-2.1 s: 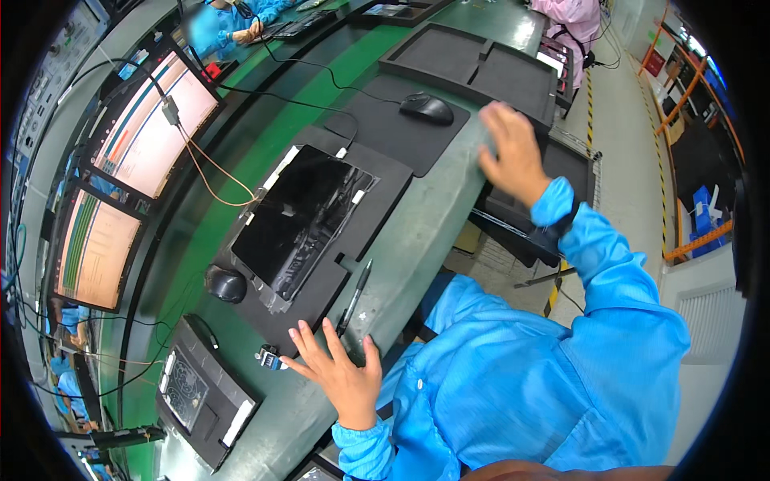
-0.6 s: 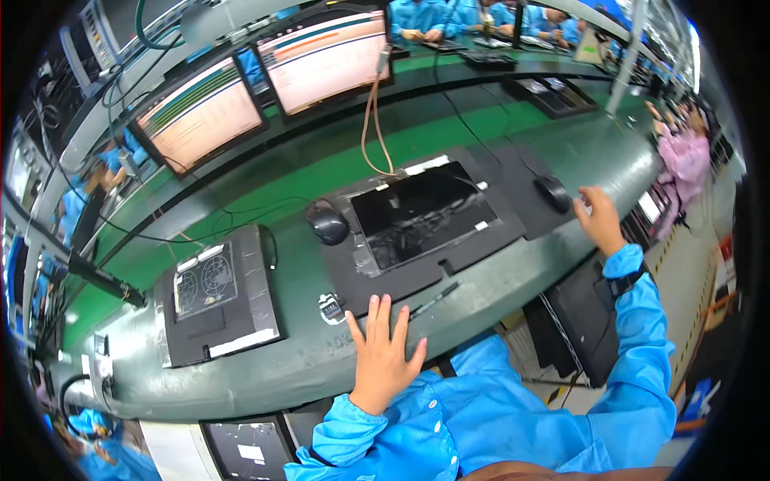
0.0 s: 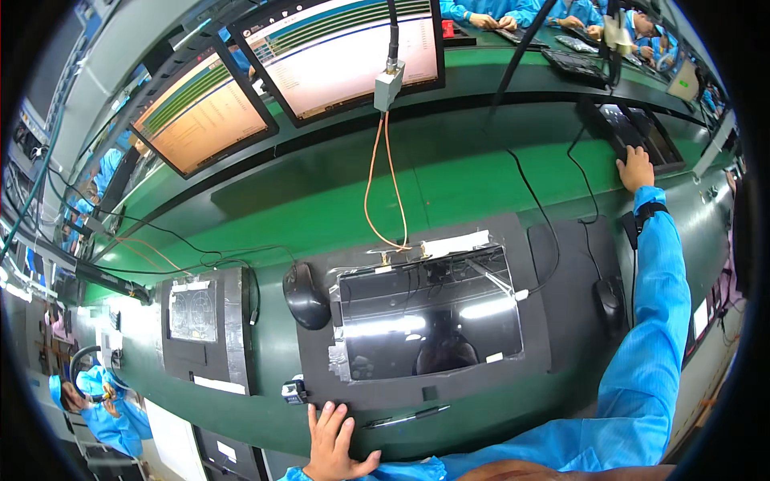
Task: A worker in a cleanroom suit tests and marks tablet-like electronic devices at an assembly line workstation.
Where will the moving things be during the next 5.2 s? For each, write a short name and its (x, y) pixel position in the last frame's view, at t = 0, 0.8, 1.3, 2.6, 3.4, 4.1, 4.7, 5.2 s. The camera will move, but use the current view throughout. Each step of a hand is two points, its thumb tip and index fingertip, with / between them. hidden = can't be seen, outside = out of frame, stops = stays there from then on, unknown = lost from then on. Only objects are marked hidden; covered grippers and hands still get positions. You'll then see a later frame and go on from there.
black foam tray: (635, 135) (663, 267) (666, 341) stops
black tablet in plastic film: (430, 315) (430, 315) (434, 304) outside hidden hidden hidden hidden
black tablet in plastic film: (621, 127) (621, 127) (621, 127) (621, 127) (621, 127) (621, 127) (654, 234) (653, 221)
black cable with white plug: (523, 295) (523, 295) (521, 285) hidden (477, 398) stops
left hand: (376, 449)/(350, 416) (406, 423)/(410, 395) (452, 359)/(429, 313) outside (395, 442)/(396, 440) (388, 433)/(390, 431) (380, 427)/(382, 426) (386, 436)/(389, 436)
right hand: (619, 164)/(628, 148) (692, 333)/(693, 319) (523, 295)/(520, 277) (458, 357)/(453, 336) (596, 304)/(608, 278) (597, 304)/(608, 282) (677, 258)/(679, 265) (684, 240)/(679, 241)

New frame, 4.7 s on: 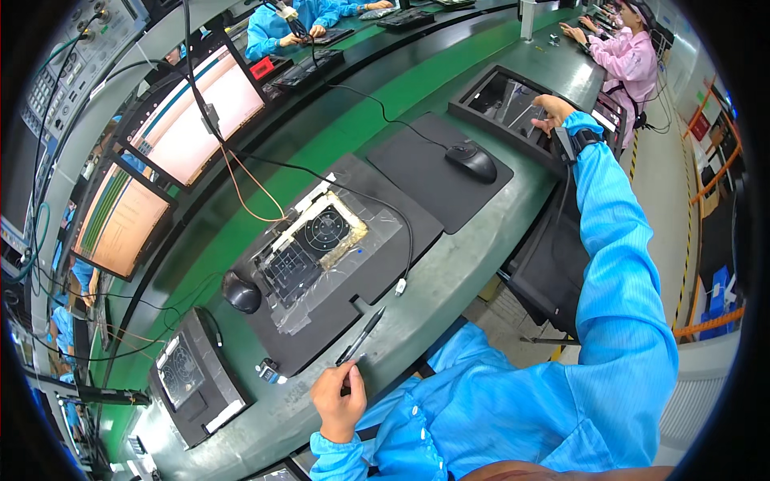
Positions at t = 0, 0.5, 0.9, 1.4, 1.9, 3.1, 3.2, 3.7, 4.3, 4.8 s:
black tablet in plastic film: (508, 102) (500, 94) (470, 119) (265, 374) (297, 413) (295, 357) (312, 328) (320, 247) (320, 254) (317, 243)
black cable with white plug: (401, 286) (401, 286) (401, 286) (398, 285) (324, 360) (377, 193) stops
left hand: (354, 366)/(353, 363) (362, 369)/(361, 366) (357, 376)/(348, 307) (266, 436)/(255, 408) (293, 467)/(278, 441) (301, 410)/(293, 379) (301, 370)/(297, 338) (342, 307)/(286, 289) (333, 306)/(299, 295) (332, 303)/(293, 292)
right hand: (529, 98)/(541, 103) (524, 81)/(522, 86) (535, 123)/(521, 101) (406, 286)/(386, 284) (333, 369)/(313, 367) (391, 263)/(380, 258) (402, 231)/(381, 227) (393, 197)/(383, 193) (394, 248)/(381, 219) (271, 299)/(255, 270)

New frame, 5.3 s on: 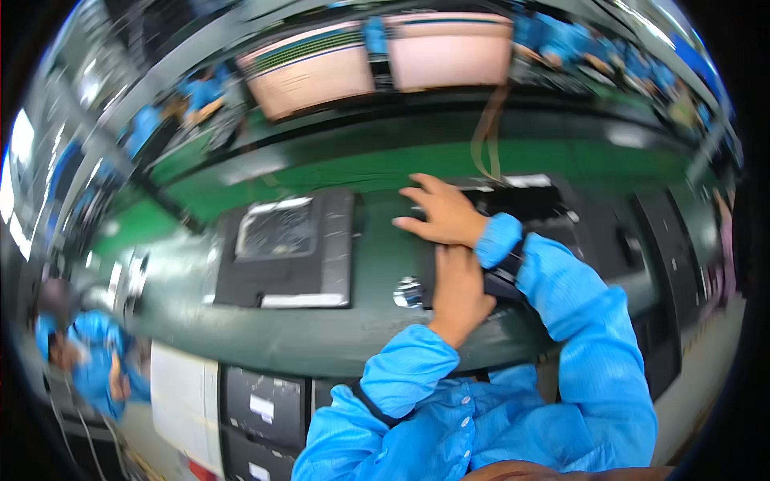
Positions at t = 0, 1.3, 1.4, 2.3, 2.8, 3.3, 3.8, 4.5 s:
black tablet in plastic film: (529, 216) (515, 221) stops
black tablet in plastic film: hidden (703, 277) (701, 285) (354, 353) (240, 342) (250, 332) (264, 330) (274, 256)
black cable with small plug: hidden hidden hidden hidden (340, 239) (308, 317) (329, 317) hidden
left hand: (482, 289)/(478, 244) (471, 272)/(461, 242) (472, 271)/(461, 242) (388, 392)/(378, 353) (255, 354)/(264, 339) (266, 342)/(272, 325) (278, 342)/(283, 323) (291, 252)/(307, 245)
right hand: (402, 224)/(408, 191) (675, 250)/(683, 261) (685, 235)/(688, 248) (381, 209)/(380, 199) (349, 242)/(347, 230) (327, 321)/(319, 304) (346, 321)/(338, 305) (333, 289)/(335, 238)

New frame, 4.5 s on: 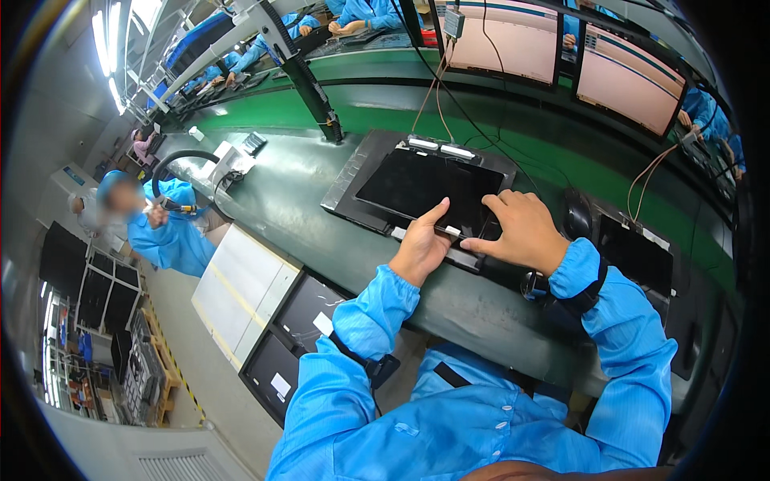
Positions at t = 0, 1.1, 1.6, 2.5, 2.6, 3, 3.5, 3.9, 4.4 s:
black foam tray: (295, 349) (295, 349) (295, 349) (295, 349) (295, 349) (295, 349) (295, 349) (312, 353) (311, 352)
black pen: hidden hidden (582, 340) (359, 360) (331, 370) (300, 387) (376, 355) (558, 294) (553, 297)
left hand: (443, 197)/(459, 196) (409, 214)/(377, 183) (391, 303)/(383, 289) (310, 403)/(279, 393) (310, 402)/(274, 392) (300, 405)/(275, 392) (294, 404)/(276, 391) (351, 369)/(320, 345) (354, 363)/(325, 340)
right hand: (471, 249)/(490, 202) (545, 215)/(542, 199) (588, 351)/(596, 340) (336, 369)/(335, 365) (313, 378)/(314, 376) (289, 394)/(290, 391) (359, 358)/(351, 343) (532, 301)/(546, 270) (534, 300)/(543, 274)

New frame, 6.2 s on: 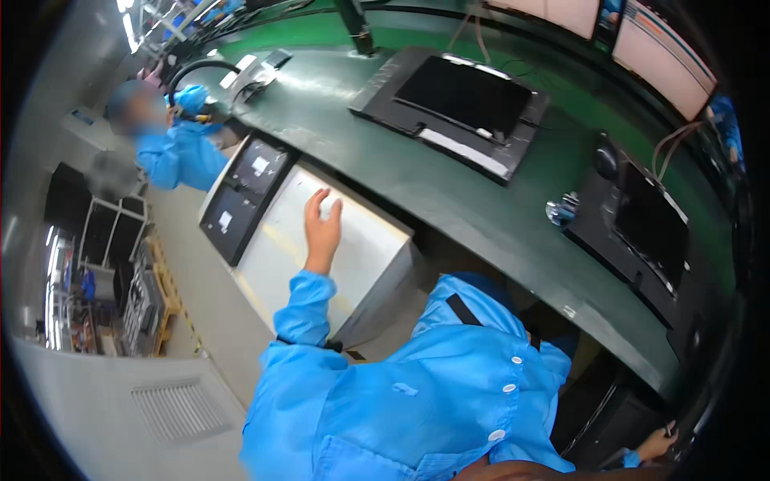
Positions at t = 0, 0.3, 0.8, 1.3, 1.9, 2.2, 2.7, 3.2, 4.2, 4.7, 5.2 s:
black foam tray: hidden (629, 226) (313, 289) (329, 267) hidden hidden hidden hidden (328, 264) stops
black pen: hidden hidden (420, 295) (616, 309) (607, 276) stops
left hand: (336, 200)/(327, 189) (419, 335)/(412, 309) (358, 318)/(344, 289) (346, 309)/(349, 277) (567, 285)/(565, 284) (569, 287)/(565, 287) (564, 280)/(548, 278) (565, 280)/(550, 279) (572, 299)/(559, 296) (576, 294)/(564, 292) (580, 306)/(589, 294)
right hand: (671, 421)/(676, 427) (622, 379)/(627, 377) (412, 300)/(400, 283) (602, 305)/(626, 288) (594, 299)/(599, 306) (592, 296)/(598, 294) (592, 293)/(595, 302) (594, 292)/(596, 303) (600, 303)/(606, 302) (605, 300)/(607, 302) (683, 285)/(690, 275)

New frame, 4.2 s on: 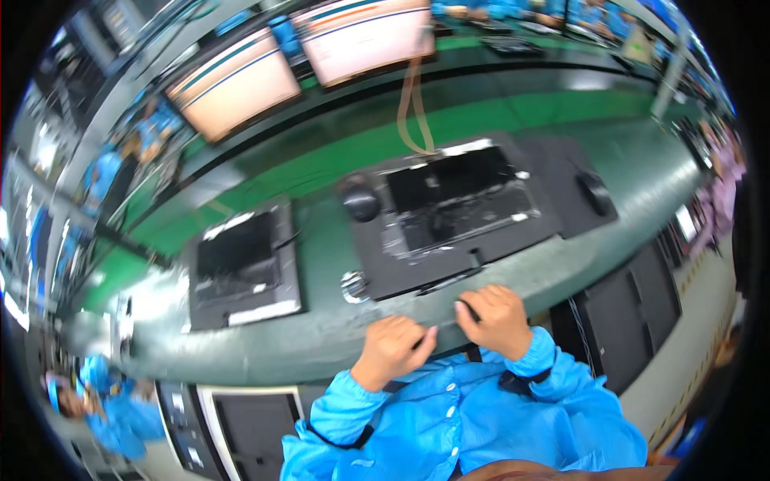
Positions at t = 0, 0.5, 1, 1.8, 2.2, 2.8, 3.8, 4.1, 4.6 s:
black tablet in plastic film: (460, 196) (460, 196) (460, 196) (477, 202) (237, 417) (259, 423) (253, 423) (253, 423) hidden
black cable with white plug: (523, 176) (523, 176) (522, 176) hidden hidden hidden (518, 233) stops
left hand: (433, 330)/(417, 342) (430, 326)/(417, 337) (443, 331)/(439, 317) (466, 231)/(474, 199) (225, 438)/(222, 423) (248, 442)/(234, 449) (324, 307)/(299, 286) (319, 310)/(293, 290) (302, 307)/(269, 285)
right hand: (462, 305)/(466, 300) (464, 300)/(467, 298) (530, 195)/(529, 181) (565, 135)/(562, 110) (467, 284)/(460, 271) (470, 277)/(466, 269) (466, 277)/(467, 275) (461, 283)/(463, 280) (457, 285)/(460, 281)

